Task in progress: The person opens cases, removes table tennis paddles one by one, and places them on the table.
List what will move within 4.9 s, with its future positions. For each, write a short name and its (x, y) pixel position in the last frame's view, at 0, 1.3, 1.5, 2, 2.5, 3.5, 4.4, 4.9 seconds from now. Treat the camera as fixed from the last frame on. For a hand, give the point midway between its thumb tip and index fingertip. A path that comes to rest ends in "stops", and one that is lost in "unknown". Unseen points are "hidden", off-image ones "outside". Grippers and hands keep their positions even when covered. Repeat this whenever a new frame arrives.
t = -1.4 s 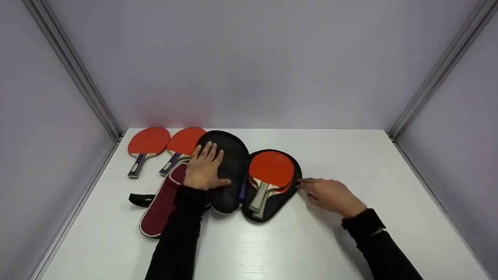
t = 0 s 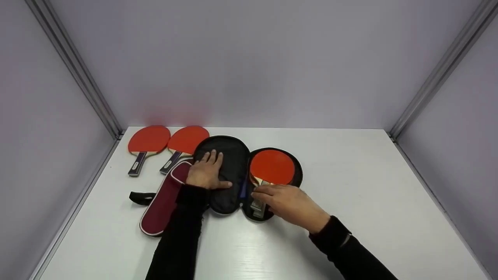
red paddle with grey handle: (271, 171) (277, 165) (279, 161) (283, 154) (298, 144) (347, 131) (361, 139) (361, 139)
right hand: (262, 198) (273, 185) (278, 178) (296, 158) (321, 146) (369, 139) (379, 148) (372, 150)

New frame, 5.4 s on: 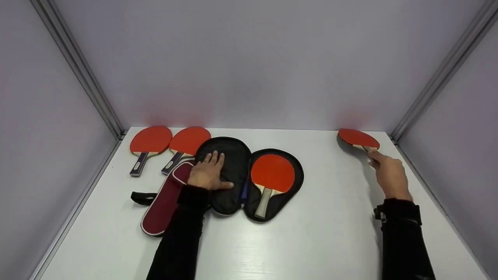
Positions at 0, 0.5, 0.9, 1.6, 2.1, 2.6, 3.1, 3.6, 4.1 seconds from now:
right hand: (368, 157) (369, 165) (368, 169) (346, 156) (322, 157) (299, 166) (282, 182) (266, 199) (260, 206)

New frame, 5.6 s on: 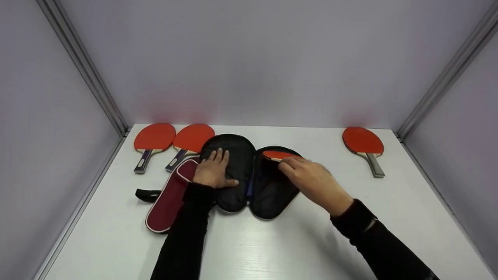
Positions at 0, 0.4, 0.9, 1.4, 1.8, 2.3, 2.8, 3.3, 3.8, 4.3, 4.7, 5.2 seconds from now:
red paddle with grey handle: (280, 157) (286, 153) (300, 143) (315, 142) (323, 141) (326, 139) (325, 140) (325, 145) stops
right hand: (288, 168) (300, 156) (314, 147) (328, 146) (336, 145) (336, 150) (333, 159) (334, 166) (317, 167) (301, 179) stops

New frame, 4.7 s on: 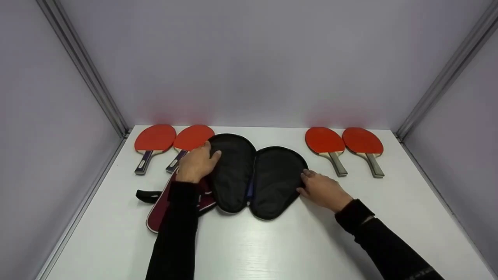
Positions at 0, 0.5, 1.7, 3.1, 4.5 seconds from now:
blue paddle case with black lining: (254, 177) (254, 176) (267, 189) (272, 199) (281, 155)
left hand: (215, 145) (213, 142) (264, 151) (268, 175) (268, 176)
right hand: (301, 181) (300, 181) (294, 187) (292, 193) (281, 179)

